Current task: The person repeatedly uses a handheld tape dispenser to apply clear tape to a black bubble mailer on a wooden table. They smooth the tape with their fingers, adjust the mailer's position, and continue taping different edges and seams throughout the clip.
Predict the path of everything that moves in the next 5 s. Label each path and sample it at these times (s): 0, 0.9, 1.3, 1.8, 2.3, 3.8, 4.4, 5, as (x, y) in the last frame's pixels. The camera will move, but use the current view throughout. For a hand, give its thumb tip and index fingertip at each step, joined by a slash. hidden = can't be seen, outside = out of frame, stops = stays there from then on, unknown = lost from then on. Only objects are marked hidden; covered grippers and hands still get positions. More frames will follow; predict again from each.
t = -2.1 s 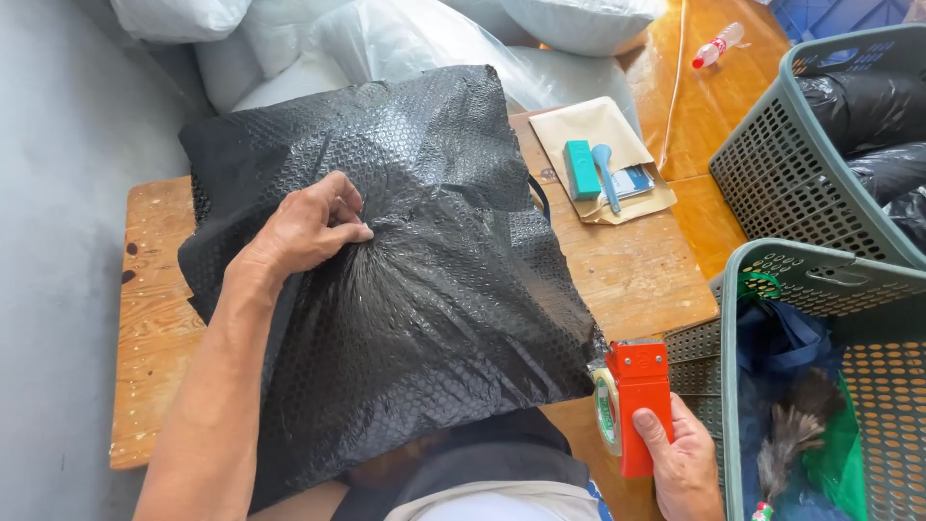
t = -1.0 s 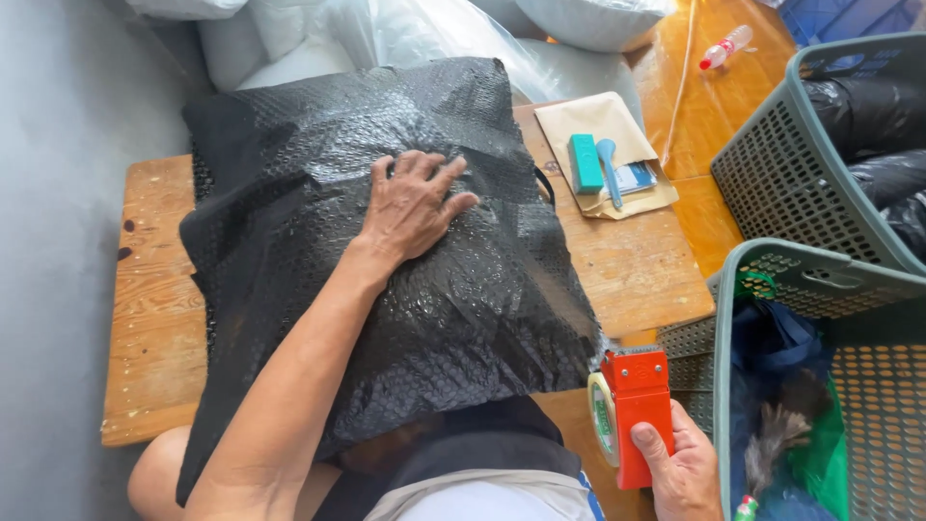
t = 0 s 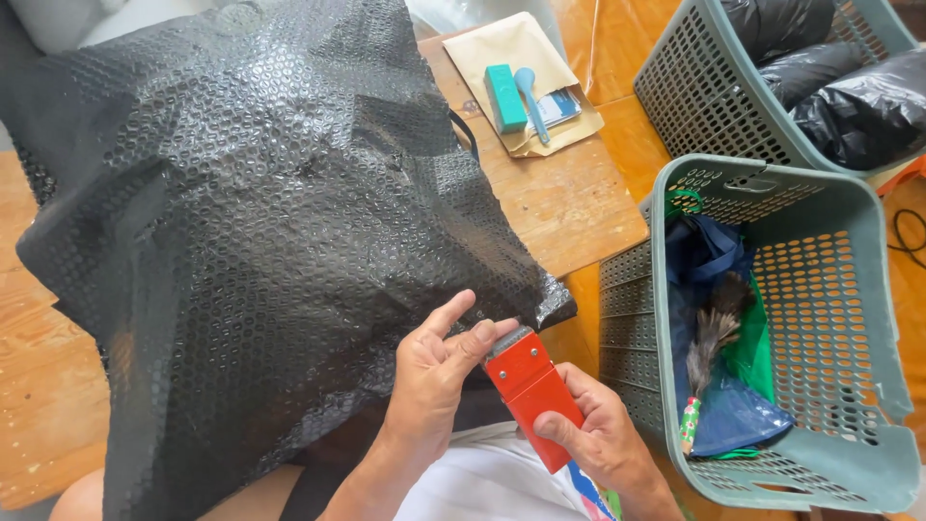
red tape dispenser: (531, 394) (514, 424) (510, 408) (516, 404) (579, 334) (607, 209) stops
piece of clear tape: hidden (481, 353) (479, 337) (499, 345) hidden (423, 327) (400, 345) (415, 361)
left hand: (490, 325)/(471, 290) (456, 334)/(439, 299) (398, 343)/(426, 288) (500, 371)/(444, 292) (568, 427)/(529, 338) (401, 465)/(369, 314) (388, 494)/(334, 353) (412, 451)/(314, 329)
right hand: (541, 416)/(527, 391) (522, 446)/(507, 429) (520, 417)/(506, 418) (518, 412)/(514, 414) (585, 354)/(571, 347) (428, 332)/(419, 316) (417, 350)/(422, 338) (434, 372)/(444, 366)

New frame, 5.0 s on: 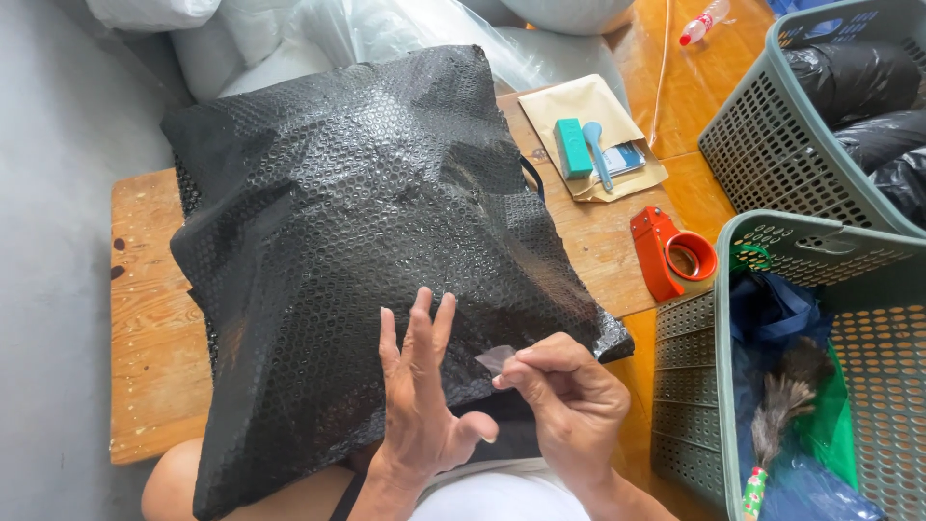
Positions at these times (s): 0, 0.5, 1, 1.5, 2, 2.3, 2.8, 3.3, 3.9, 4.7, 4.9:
piece of clear tape: (495, 359) (485, 342) (467, 337) (461, 329) (465, 346) (448, 351) (397, 276) (362, 259) (379, 256) (386, 256) (388, 254)
left hand: (492, 432)/(420, 316) (483, 344)/(425, 293) (464, 343)/(411, 300) (460, 342)/(410, 305) (456, 351)/(406, 310) (435, 362)/(376, 315) (270, 281)/(242, 246) (194, 216)/(212, 197) (197, 265)/(206, 268) (355, 394)/(327, 355) (382, 417)/(360, 382)
right hand: (510, 370)/(521, 366) (517, 363)/(502, 347) (495, 333)/(501, 298) (507, 316)/(515, 285) (473, 351)/(473, 351) (459, 356)/(456, 356) (420, 290)/(417, 274) (377, 260)/(377, 250) (398, 252)/(392, 247) (403, 259)/(398, 256) (404, 257)/(399, 255)

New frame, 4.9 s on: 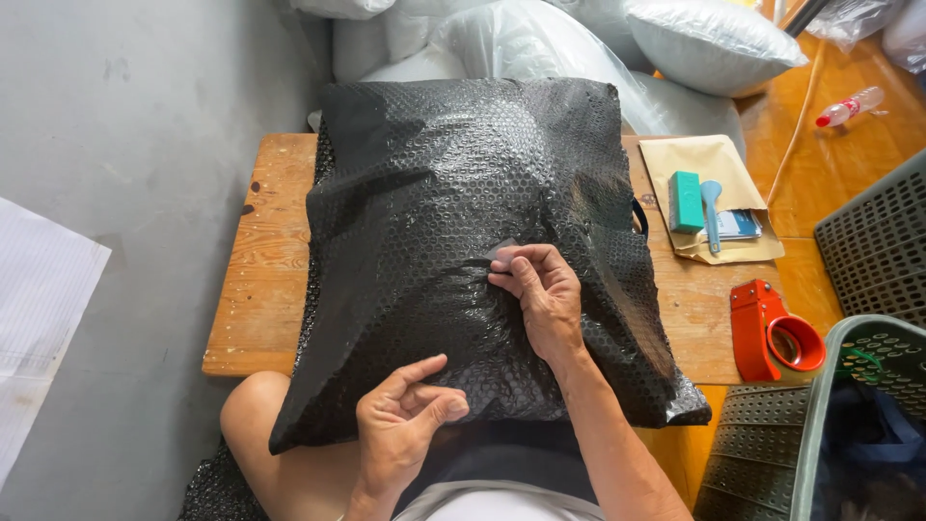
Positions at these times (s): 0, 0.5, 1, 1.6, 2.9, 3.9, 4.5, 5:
black bubble mailer: (472, 260) (472, 260) (472, 260) (472, 260) (472, 260) (457, 267) (453, 265) (447, 265)
piece of clear tape: (502, 253) (501, 251) (496, 254) (493, 250) (486, 244) (464, 245) (373, 198) (347, 203)
left hand: (459, 400)/(444, 362) (418, 399)/(409, 372) (286, 357)/(245, 362) (214, 303)/(184, 309) (214, 300)/(170, 249) (401, 231)/(392, 218) (386, 216)/(386, 194) (387, 213)/(388, 195)
right hand: (516, 260)/(511, 256) (514, 260)/(508, 256) (514, 261)/(508, 257) (511, 259)/(505, 255) (509, 256)/(503, 252) (498, 253)/(496, 248) (412, 197)/(418, 208) (378, 195)/(386, 201)

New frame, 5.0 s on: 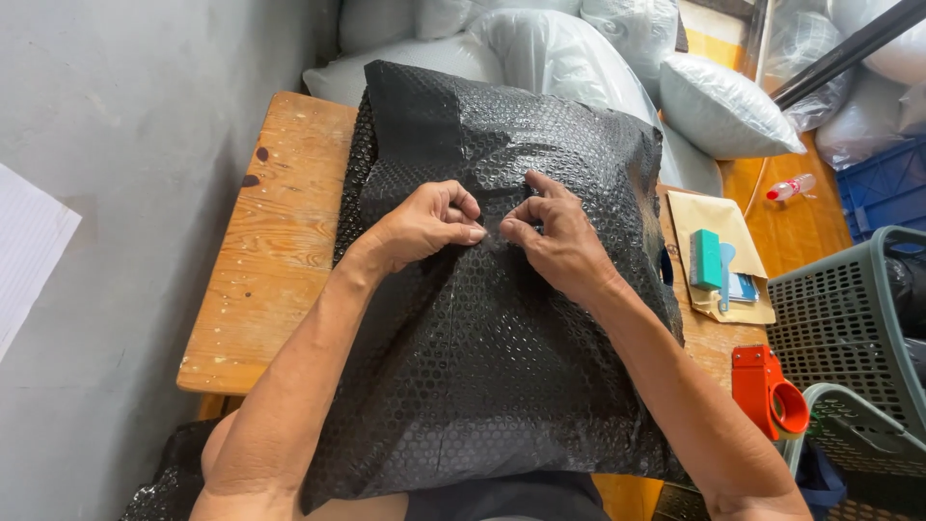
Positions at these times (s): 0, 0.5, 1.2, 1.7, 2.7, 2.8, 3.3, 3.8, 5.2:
black bubble mailer: (495, 289) (494, 286) (494, 287) (495, 288) (491, 284) (490, 283) (492, 285) (490, 284) (521, 300)
piece of clear tape: (495, 236) (486, 235) (481, 237) (484, 241) (465, 236) (466, 234) (481, 234) stops
left hand: (482, 237)/(479, 214) (480, 237)/(475, 214) (477, 236)/(473, 213) (483, 249)/(469, 211) (460, 242)/(447, 205) (458, 242)/(447, 206) (463, 235)/(450, 207) (460, 236)/(444, 208) (370, 235)/(339, 230)
right hand: (501, 224)/(501, 229) (497, 224)/(495, 229) (487, 238)/(497, 233) (484, 242)/(499, 233) (468, 235)/(516, 190) (471, 227)/(516, 188) (503, 222)/(523, 193) (481, 286)/(462, 268) (583, 279)/(602, 220)

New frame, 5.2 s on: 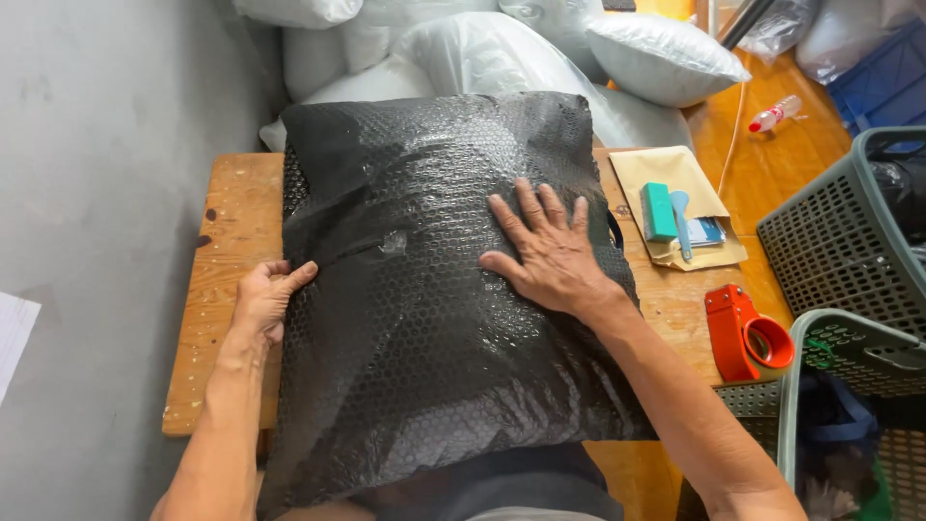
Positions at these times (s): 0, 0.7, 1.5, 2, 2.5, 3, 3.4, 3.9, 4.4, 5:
black bubble mailer: (449, 292) (465, 280) (472, 280) (470, 271) stops
red tape dispenser: (744, 334) (744, 334) (744, 334) (744, 327) (728, 366) (679, 424) (670, 445) (666, 451) (674, 450) (671, 460)
left hand: (309, 264)/(286, 265) (352, 336)/(313, 309) (519, 304)/(528, 257) (587, 330)/(578, 272) (621, 339)/(593, 282) (691, 341)/(668, 325) (684, 367)/(644, 333) (662, 367)/(640, 345) (681, 365)/(650, 339) (633, 345)/(654, 350)
right hand: (480, 260)/(493, 200) (588, 313)/(588, 263) (611, 302)/(622, 285) (726, 333)/(774, 329) (728, 366)/(726, 373) (713, 445)/(680, 436) (705, 466)/(671, 455) (702, 468)/(668, 455) (685, 488)/(685, 476) (688, 503)/(712, 502)

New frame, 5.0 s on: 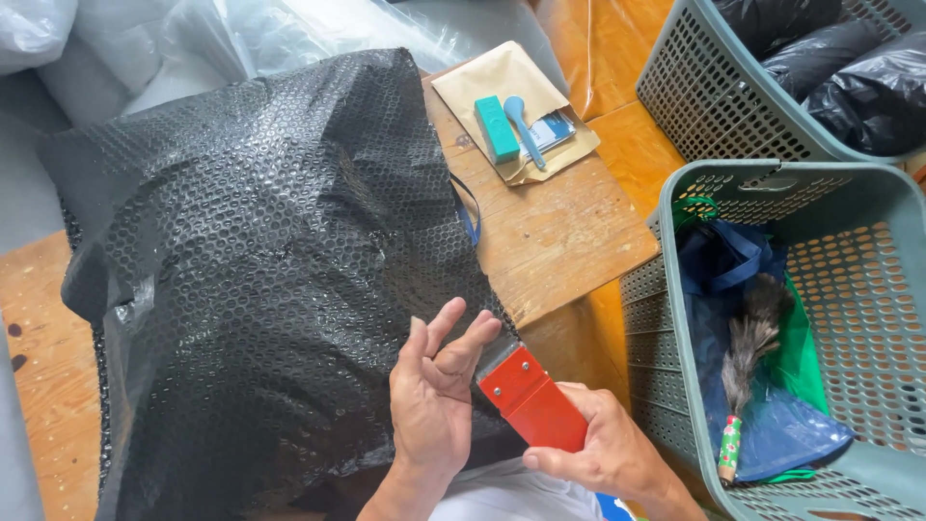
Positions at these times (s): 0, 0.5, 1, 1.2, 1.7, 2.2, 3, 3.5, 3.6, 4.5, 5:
red tape dispenser: (530, 401) (534, 399) (524, 404) (528, 397) (528, 395) (532, 397) (534, 396) (570, 295) (592, 258) (604, 240) (604, 240)
piece of clear tape: (492, 342) (492, 339) (485, 337) (483, 335) (481, 331) (496, 330) (503, 347) (489, 306) (485, 305) (488, 331) (477, 369)
left hand: (414, 323)/(465, 306) (386, 333)/(465, 304) (472, 340)/(479, 321) (462, 335)/(452, 304) (433, 333)/(454, 302) (499, 370)/(453, 290) (506, 365)/(480, 310) (485, 369)/(449, 289) (452, 365)/(438, 285) (447, 406)/(437, 310) (476, 437)/(409, 334)
right hand: (521, 455)/(550, 440) (526, 450)/(533, 428) (511, 455)/(529, 436) (519, 450)/(533, 436) (518, 445)/(535, 434) (516, 449)/(534, 430) (512, 440)/(532, 430) (542, 325)/(578, 310) (555, 288)/(597, 285) (498, 333)/(488, 321) (500, 375)/(506, 366)

